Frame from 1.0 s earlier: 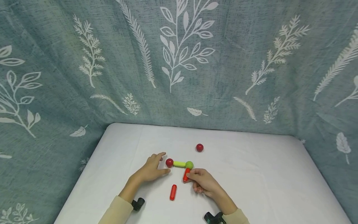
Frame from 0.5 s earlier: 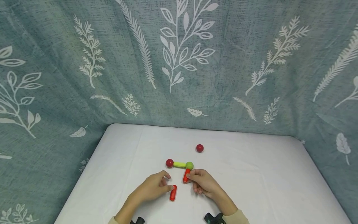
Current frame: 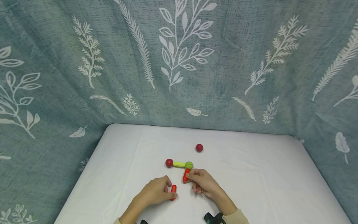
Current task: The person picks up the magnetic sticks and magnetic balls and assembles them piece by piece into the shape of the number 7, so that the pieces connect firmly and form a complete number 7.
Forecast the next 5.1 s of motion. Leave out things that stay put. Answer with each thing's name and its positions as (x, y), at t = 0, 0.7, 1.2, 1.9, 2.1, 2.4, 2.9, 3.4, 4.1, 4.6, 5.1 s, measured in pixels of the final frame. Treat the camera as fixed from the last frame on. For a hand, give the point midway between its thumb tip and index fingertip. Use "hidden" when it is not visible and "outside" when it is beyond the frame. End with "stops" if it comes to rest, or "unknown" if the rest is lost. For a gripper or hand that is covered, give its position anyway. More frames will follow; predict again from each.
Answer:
red magnetic stick: (173, 192) (173, 190) (177, 191) (182, 189) stops
left hand: (179, 188) (178, 190) (182, 188) (186, 186) (187, 186) (187, 185) (186, 182) (191, 158) (202, 143) (204, 146) (203, 146)

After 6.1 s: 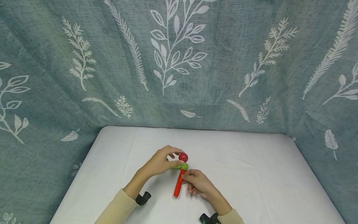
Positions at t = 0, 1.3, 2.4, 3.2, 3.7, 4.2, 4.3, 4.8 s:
red magnetic stick: (178, 190) (178, 190) (178, 190) (178, 190) (180, 188) (190, 181) (192, 181) (194, 180)
red magnetic ball: (183, 157) (170, 202) (173, 201) (175, 203) (177, 200) (188, 193) (190, 193) (193, 191)
red magnetic ball: (165, 165) (165, 165) (165, 165) (165, 165) (167, 163) (174, 158) stops
lime green magnetic stick: (177, 167) (177, 167) (177, 167) (177, 167) (177, 164) (184, 160) (185, 158) (186, 158)
green magnetic ball: (185, 167) (185, 167) (185, 167) (185, 167) (187, 165) (194, 159) stops
red magnetic stick: (181, 177) (181, 177) (181, 177) (181, 177) (184, 175) (192, 169) (194, 168) (195, 167)
left hand: (188, 157) (176, 199) (177, 199) (169, 164) (174, 161) (181, 157) stops
right hand: (186, 175) (186, 175) (186, 175) (186, 175) (188, 173) (196, 168) (198, 167) (199, 166)

